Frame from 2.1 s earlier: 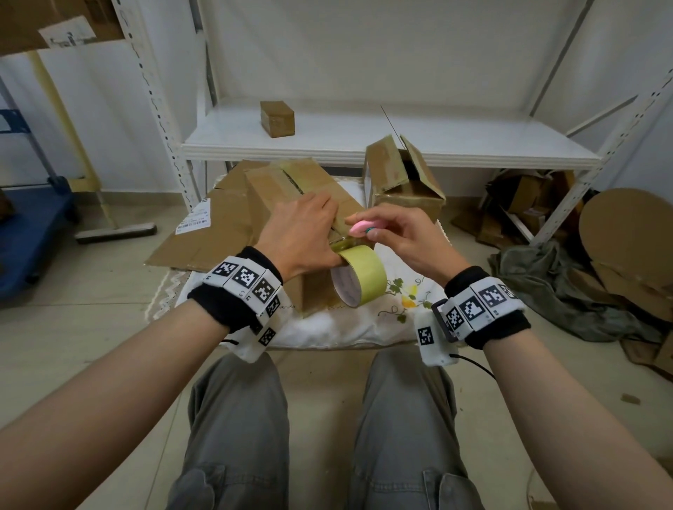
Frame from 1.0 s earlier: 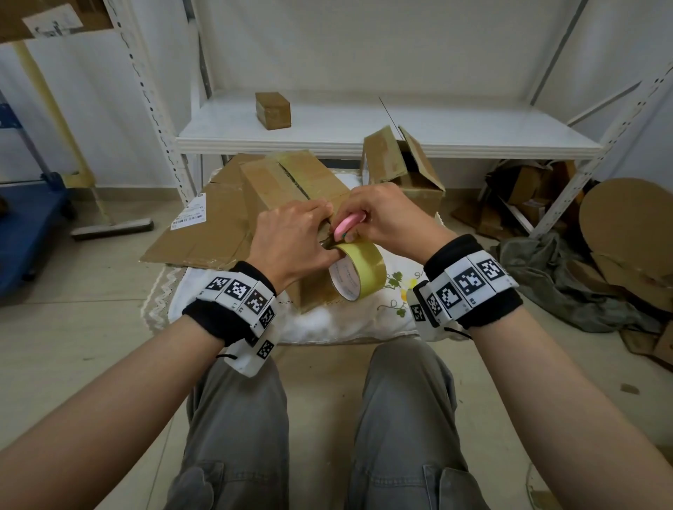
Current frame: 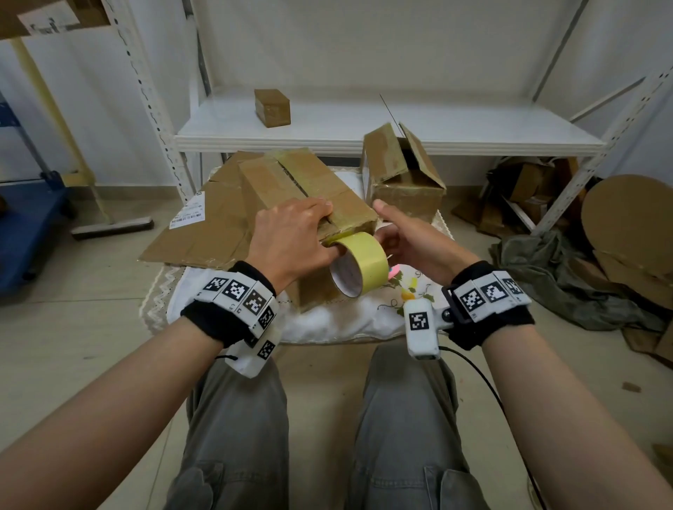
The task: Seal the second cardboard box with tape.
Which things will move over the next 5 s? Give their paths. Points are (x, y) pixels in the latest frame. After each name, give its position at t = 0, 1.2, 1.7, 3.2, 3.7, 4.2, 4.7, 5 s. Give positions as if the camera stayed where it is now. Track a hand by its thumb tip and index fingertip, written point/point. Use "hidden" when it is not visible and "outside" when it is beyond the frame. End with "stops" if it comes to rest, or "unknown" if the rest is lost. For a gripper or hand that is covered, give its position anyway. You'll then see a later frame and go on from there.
tall cardboard box: (305, 210) (311, 227) (312, 231) (312, 229) (308, 227) (322, 225) (329, 163) (319, 160)
yellow tape roll: (360, 264) (416, 247) (425, 259) stops
left hand: (347, 243)/(330, 212) (363, 236)/(327, 215) (323, 183)/(321, 183) (309, 199)/(290, 164) (298, 167)/(268, 144) (266, 202)/(278, 243) (278, 199)/(290, 215) (261, 182)/(286, 192)
right hand: (369, 208)/(370, 248) (406, 241)/(411, 252) (324, 206)/(345, 188) (314, 211)/(339, 195) (318, 208)/(337, 197) (341, 192)/(361, 190) (389, 151)/(370, 170) (381, 169)/(363, 175)

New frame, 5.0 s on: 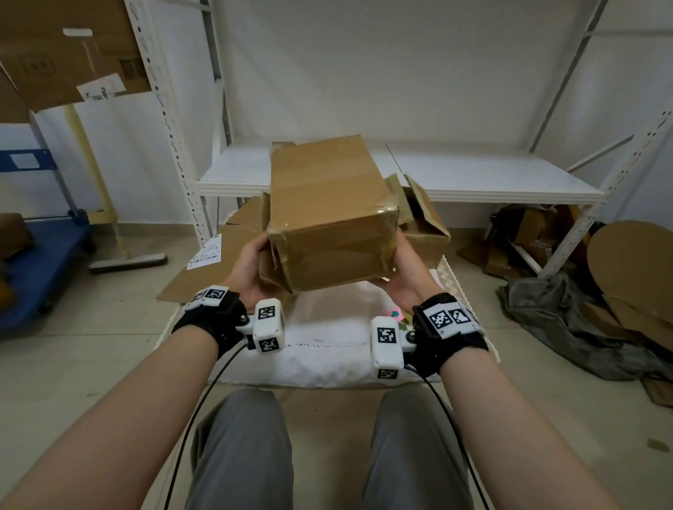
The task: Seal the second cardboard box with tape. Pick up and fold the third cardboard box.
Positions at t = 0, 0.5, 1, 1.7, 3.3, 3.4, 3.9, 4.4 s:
tall cardboard box: (331, 213) (309, 222) (340, 210) (347, 217) stops
cardboard box with white labels: (226, 252) (226, 252) (226, 252) (226, 252) (195, 235) (188, 231) (180, 190) (220, 191)
left hand: (278, 232)/(300, 240) (260, 209)/(269, 211) (326, 172)/(319, 188) (285, 220)/(281, 229) (161, 254)/(161, 260) (146, 250)/(144, 252) (53, 259)/(101, 291) (75, 207)/(109, 226)
right hand: (388, 222)/(372, 227) (362, 252)/(372, 247) (356, 244)/(373, 245) (331, 270)/(333, 276) (294, 272)/(308, 263) (292, 270)/(295, 271) (289, 206)/(318, 206) (391, 195)/(410, 207)

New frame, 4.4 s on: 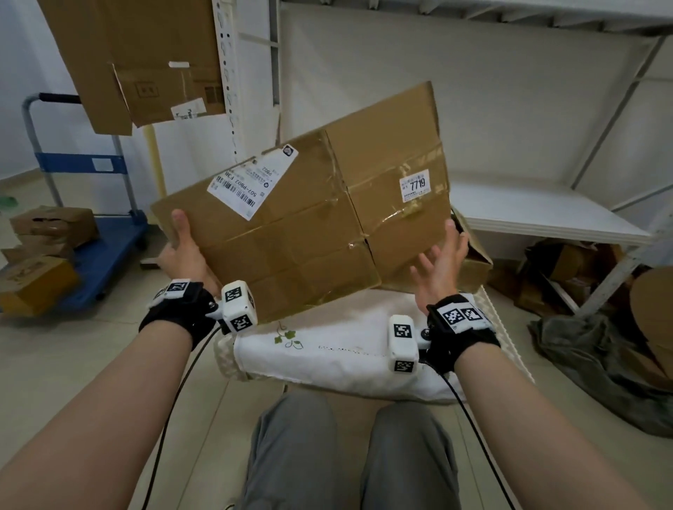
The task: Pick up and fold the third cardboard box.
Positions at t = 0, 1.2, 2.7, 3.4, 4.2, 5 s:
cardboard box with white labels: (316, 205) (355, 251) (357, 270) (359, 271) (367, 283) (363, 291)
left hand: (181, 209)/(197, 226) (237, 203)/(246, 223) (253, 208)/(271, 215) (258, 208)/(270, 215) (313, 230)/(288, 216) (379, 272)/(373, 240)
right hand: (445, 220)/(458, 232) (473, 262)/(458, 273) (412, 260)/(428, 243) (422, 277)/(425, 239) (441, 261)/(440, 234) (453, 275)/(442, 284)

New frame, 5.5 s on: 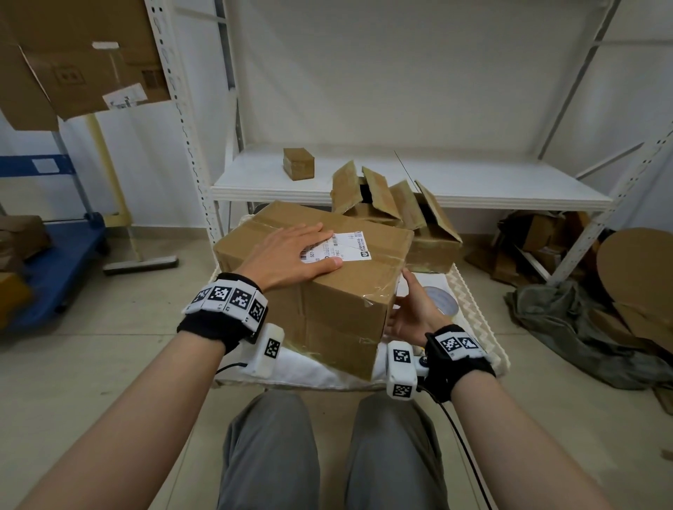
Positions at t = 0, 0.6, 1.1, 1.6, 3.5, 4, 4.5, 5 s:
cardboard box with white labels: (319, 286) (304, 269) (290, 202) (264, 183) (290, 260) (291, 274) (294, 279) (303, 281)
left hand: (340, 260)/(333, 228) (306, 223)/(301, 202) (243, 136)/(289, 161) (179, 136)/(251, 140) (204, 260)/(243, 266) (216, 286)/(227, 302) (206, 282)/(228, 294) (215, 309)/(225, 309)
right hand: (398, 266)/(373, 296) (378, 259)/(362, 270) (326, 190)/(308, 194) (297, 151)/(292, 166) (274, 225)/(290, 210) (401, 191)/(394, 199) (360, 259)/(353, 283) (382, 259)/(367, 285)

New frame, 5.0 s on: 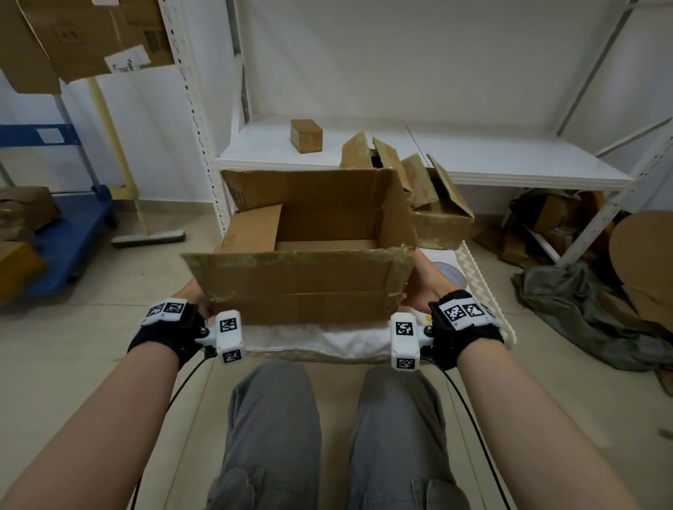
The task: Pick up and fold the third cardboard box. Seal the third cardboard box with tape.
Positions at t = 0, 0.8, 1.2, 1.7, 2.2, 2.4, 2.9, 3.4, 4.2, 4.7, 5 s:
cardboard box with white labels: (310, 252) (324, 259) (326, 259) (324, 255) (323, 262) (325, 262) (335, 273) (339, 274) (323, 268) stops
yellow tape roll: (451, 277) (451, 277) (451, 277) (451, 277) (451, 277) (451, 277) (451, 277) (440, 284) (347, 237) stops
left hand: (223, 278)/(233, 278) (288, 246)/(288, 216) (287, 276)/(289, 232) (228, 225)/(271, 236) (268, 253)/(262, 229) (286, 251)/(252, 186) (318, 269)/(298, 251) (318, 269)/(298, 255) (347, 251)/(328, 201) (354, 240)/(342, 217) (344, 233)/(341, 220)
right hand: (391, 231)/(374, 258) (415, 219)/(402, 214) (384, 245)/(385, 224) (385, 249)/(376, 245) (386, 243)/(383, 236) (379, 269)/(386, 233) (395, 251)/(399, 242) (424, 283)/(432, 291) (359, 258)/(350, 250) stops

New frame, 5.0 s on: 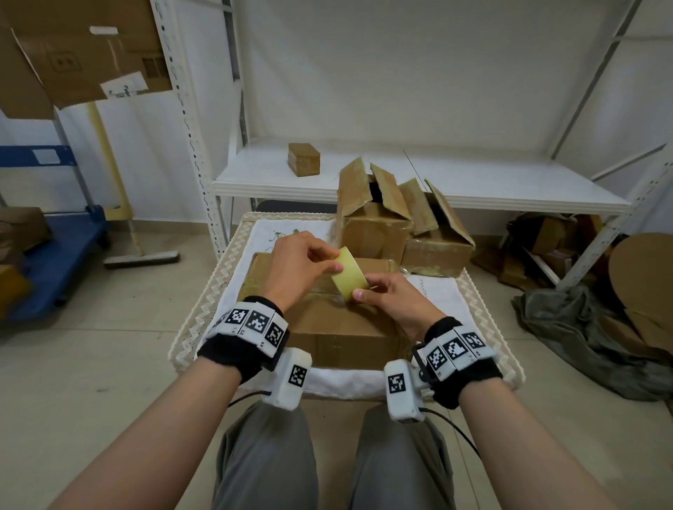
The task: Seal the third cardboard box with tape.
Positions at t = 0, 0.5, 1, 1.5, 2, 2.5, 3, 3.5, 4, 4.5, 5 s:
yellow tape roll: (349, 273) (343, 278) (340, 273) (336, 266) (330, 264) (322, 271) (319, 274) stops
left hand: (342, 265)/(338, 251) (322, 260)/(330, 257) (319, 248)/(324, 241) (302, 250)/(302, 253) (249, 255)/(247, 257) (247, 274)/(241, 277) (243, 282)/(240, 285) (243, 287)/(240, 290) (247, 283)/(246, 290) (244, 280)/(249, 303) (239, 278)/(241, 269)
right hand: (355, 293)/(348, 287) (350, 288)/(342, 289) (343, 267)/(339, 270) (342, 285)/(351, 265) (351, 263)/(352, 251) (347, 275)/(345, 253) (342, 280)/(338, 256) (339, 281)/(334, 256) (339, 284)/(333, 258) stops

